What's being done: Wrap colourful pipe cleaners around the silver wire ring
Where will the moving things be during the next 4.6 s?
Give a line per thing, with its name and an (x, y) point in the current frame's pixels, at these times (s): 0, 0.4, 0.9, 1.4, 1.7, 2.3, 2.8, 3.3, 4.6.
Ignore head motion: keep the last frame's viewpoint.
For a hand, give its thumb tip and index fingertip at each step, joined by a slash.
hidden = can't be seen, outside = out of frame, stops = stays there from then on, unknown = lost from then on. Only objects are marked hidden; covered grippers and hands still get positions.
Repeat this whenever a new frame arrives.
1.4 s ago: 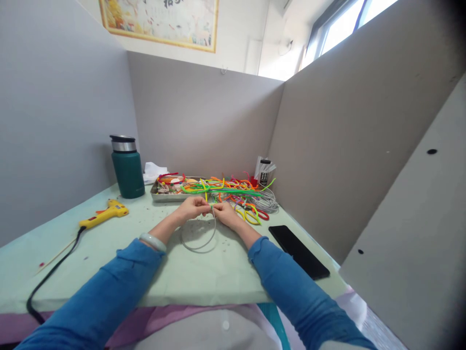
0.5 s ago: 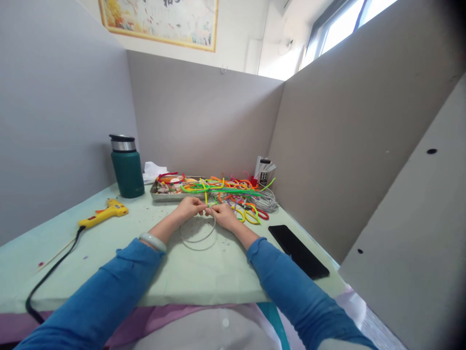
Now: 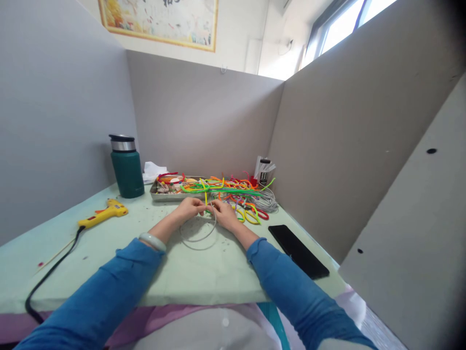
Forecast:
left hand: (212, 207)/(204, 213) (214, 207)/(206, 212) (212, 207)/(204, 211) (210, 210)/(206, 209) (210, 211)/(206, 210) (210, 207)/(205, 208) (208, 207)/(203, 210) (209, 210)/(203, 211) (206, 217)/(205, 217)

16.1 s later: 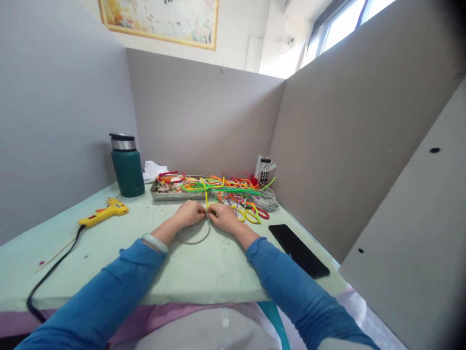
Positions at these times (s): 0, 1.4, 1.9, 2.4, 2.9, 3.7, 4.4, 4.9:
left hand: (205, 215)/(206, 216) (204, 217)/(204, 219) (204, 215)/(205, 218) (204, 214)/(206, 217) (205, 214)/(205, 218) (207, 212)/(207, 216) (209, 209)/(209, 203) (212, 207)/(211, 202)
right hand: (210, 214)/(208, 214) (211, 214)/(209, 214) (211, 212)/(209, 213) (211, 212)/(210, 212) (210, 210)/(209, 213) (211, 205)/(217, 214) stops

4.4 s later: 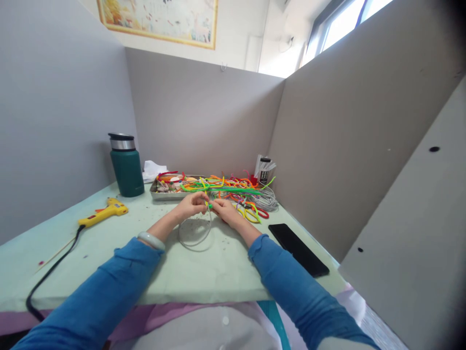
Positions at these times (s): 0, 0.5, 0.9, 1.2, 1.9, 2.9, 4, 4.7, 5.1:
left hand: (208, 208)/(208, 202) (211, 206)/(210, 201) (210, 206)/(209, 203) (211, 206)/(209, 204) (208, 206)/(207, 207) (210, 206)/(205, 210) stops
right hand: (211, 202)/(216, 211) (213, 203)/(214, 211) (212, 204)/(213, 210) (212, 205)/(210, 211) (209, 209)/(209, 215) (208, 210)/(208, 216) stops

